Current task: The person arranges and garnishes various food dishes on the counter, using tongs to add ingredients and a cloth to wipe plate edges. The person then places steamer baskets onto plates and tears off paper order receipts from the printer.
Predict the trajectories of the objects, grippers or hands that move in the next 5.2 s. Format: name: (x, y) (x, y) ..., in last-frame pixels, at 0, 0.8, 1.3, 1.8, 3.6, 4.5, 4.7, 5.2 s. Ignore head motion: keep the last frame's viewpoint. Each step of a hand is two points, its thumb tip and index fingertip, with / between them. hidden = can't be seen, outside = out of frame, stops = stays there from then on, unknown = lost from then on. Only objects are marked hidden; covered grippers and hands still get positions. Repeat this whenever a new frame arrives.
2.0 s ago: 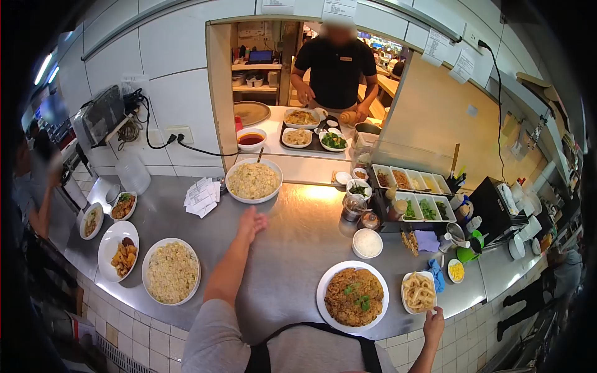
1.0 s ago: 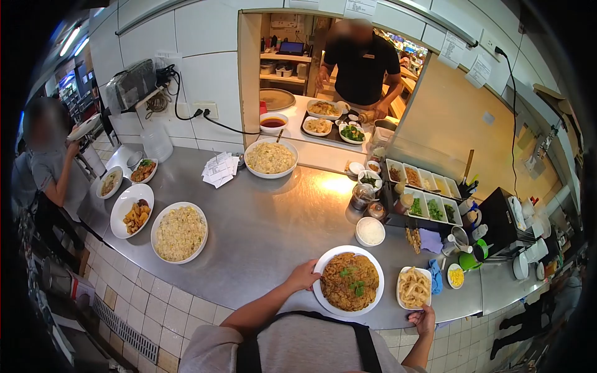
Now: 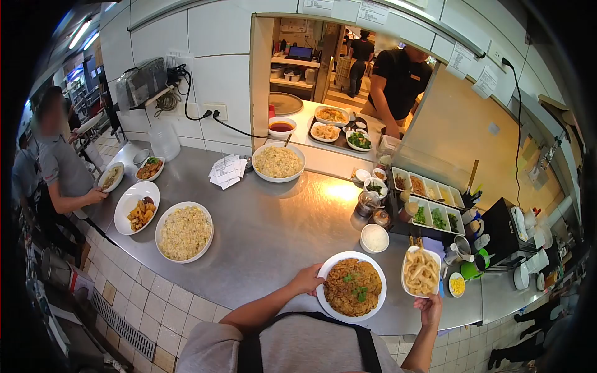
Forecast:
square white dish of pale fried strips: (422, 272) (324, 212) (324, 184) (323, 171) stops
round white plate of garnished omelette: (352, 286) (378, 285) stops
left hand: (324, 281)/(327, 266) (337, 286)/(337, 272) (271, 186)/(261, 184) (273, 172)/(261, 171) unknown
right hand: (431, 293)/(428, 286) (340, 229)/(332, 228) (332, 196)/(327, 197) (334, 181)/(336, 182) (304, 265)/(301, 253) (303, 265)/(300, 253) (303, 264)/(300, 253) (299, 263)/(296, 251)

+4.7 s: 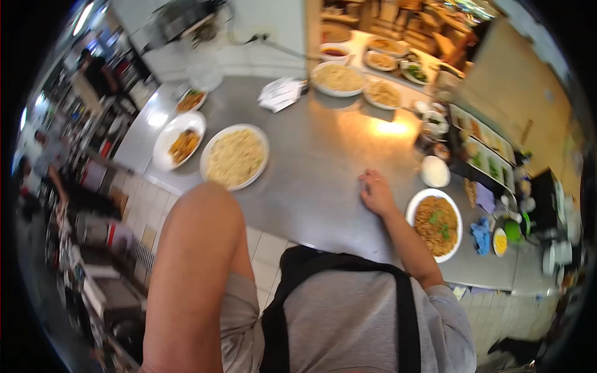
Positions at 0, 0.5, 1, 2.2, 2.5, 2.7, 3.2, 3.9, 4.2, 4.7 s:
square white dish of stir-fry with greens: (191, 100) (191, 100) (191, 100) (188, 97) (202, 94) (245, 98) (360, 125) (378, 111) stops
right hand: (364, 191)/(362, 179) (360, 189)/(358, 176) (358, 189)/(357, 175) (360, 182)/(365, 169) (361, 182)/(366, 169) (361, 185)/(365, 171) (408, 206)/(408, 192) (452, 198)/(452, 188) (453, 200)/(453, 190) (449, 181)/(449, 169)

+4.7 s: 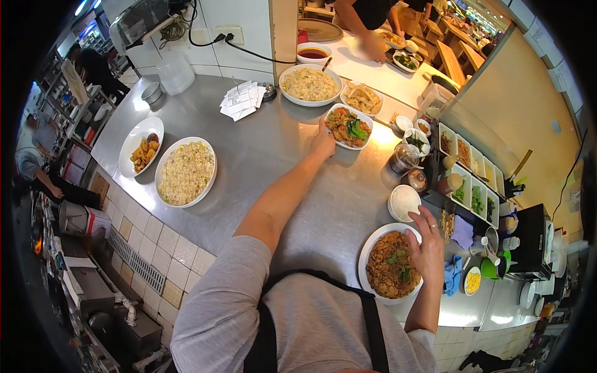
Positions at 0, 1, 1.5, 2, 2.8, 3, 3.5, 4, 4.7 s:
left hand: (334, 134)/(320, 120) (255, 173)/(254, 167) (255, 174)/(255, 168) (256, 172)/(255, 168) (242, 301)/(246, 300) (234, 316)/(236, 317) (300, 278)/(303, 274) (298, 263)/(297, 261) (296, 261)/(296, 260)

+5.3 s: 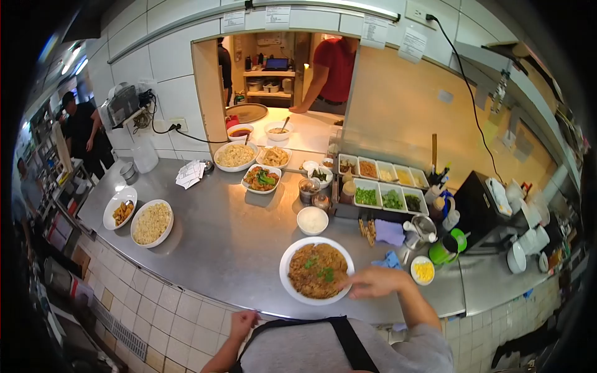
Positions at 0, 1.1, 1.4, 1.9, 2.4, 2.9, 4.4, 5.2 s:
round white plate of garnished omelette: (317, 270) (317, 270) (317, 270) (317, 270) (317, 270) (262, 271) (226, 237) (226, 237)
wooden clothespin: hidden hidden hidden (291, 344) (367, 269) (303, 262) (240, 206) (240, 206)
clear glass jar lid: (322, 199) (322, 199) (322, 199) (322, 199) (322, 199) (322, 199) (322, 199) (306, 221)
left hand: (254, 310)/(257, 316) (296, 332)/(294, 336) (295, 329)/(294, 335) (293, 337)/(294, 328) (279, 270)/(280, 266) (229, 276)/(229, 273) (251, 245)/(255, 243) (256, 280)/(259, 278)
right hand: (350, 292)/(340, 283) (312, 345)/(320, 337) (291, 349)/(289, 342) (294, 354)/(294, 356) (371, 272)/(374, 277) (333, 237)/(333, 238) (324, 262)/(328, 259) (306, 207)/(315, 199)

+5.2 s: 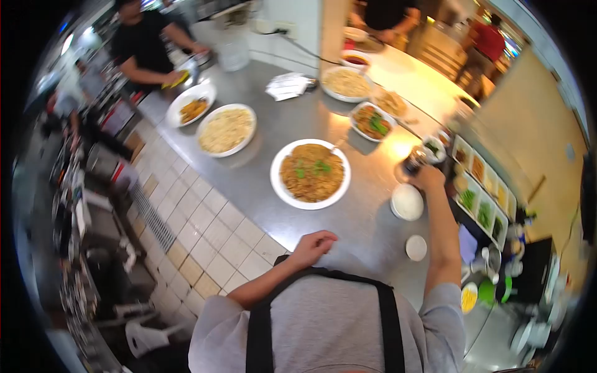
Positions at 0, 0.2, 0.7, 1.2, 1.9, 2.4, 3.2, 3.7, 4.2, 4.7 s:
small glass jar of pickled vegetables: (423, 180) (414, 181) (378, 241) (406, 269) (395, 258) (395, 256) (394, 255) (400, 253) stops
clear glass jar lid: (412, 202) (406, 210) (383, 239) (428, 272) (450, 261) (447, 258) (451, 260) stops
slim metal tongs: hidden hidden hidden hidden hidden hidden (519, 255) (426, 271) (424, 265) (417, 264)
left hand: (331, 241)/(334, 240) (338, 240)/(342, 238) (372, 225)/(389, 228) (407, 252)/(416, 264) (399, 244)/(399, 246) (396, 247)/(393, 237) (394, 271)/(394, 235) (400, 269)/(402, 231) (399, 269)/(405, 232) (399, 270)/(406, 234)
right hand: (411, 179)/(421, 174) (408, 182)/(419, 170) (376, 256)/(384, 233) (436, 276)/(442, 271) (442, 276)/(448, 271) (444, 258)/(449, 254) (511, 267)/(511, 263) (439, 282)/(436, 269) (435, 276)/(432, 262) (430, 275)/(426, 263)

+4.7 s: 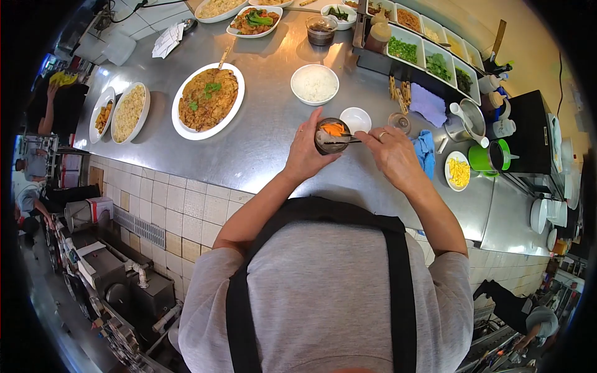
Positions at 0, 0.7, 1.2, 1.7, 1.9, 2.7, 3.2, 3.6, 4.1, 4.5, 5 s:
small glass jar of pickled vegetables: (331, 136) (326, 133) (325, 134) (328, 133) (329, 134) (322, 132) (321, 132) (321, 133) (323, 132) (347, 115) (358, 111)
slim metal tongs: (350, 139) (367, 121) (374, 122) (352, 133) (356, 131) (379, 126) (370, 126) (365, 129) (370, 124) (395, 118) (426, 140)
left hand: (338, 155)/(320, 108) (335, 152)/(313, 107) (334, 153)/(311, 108) (336, 154)/(316, 107) (337, 154)/(316, 107) (331, 151)/(307, 107) (331, 151)/(307, 109) (331, 151)/(307, 108) (333, 151)/(309, 108) (350, 133)/(337, 85) (358, 127)/(352, 79)
right hand: (376, 149)/(363, 134) (394, 133)/(385, 121) (395, 135)/(387, 121) (380, 146)/(367, 130) (389, 143)/(376, 128) (401, 141)/(393, 127) (391, 141)/(382, 126) (387, 143)/(378, 129) (391, 141)/(383, 126) (410, 138)/(409, 123) (436, 158)/(437, 146)

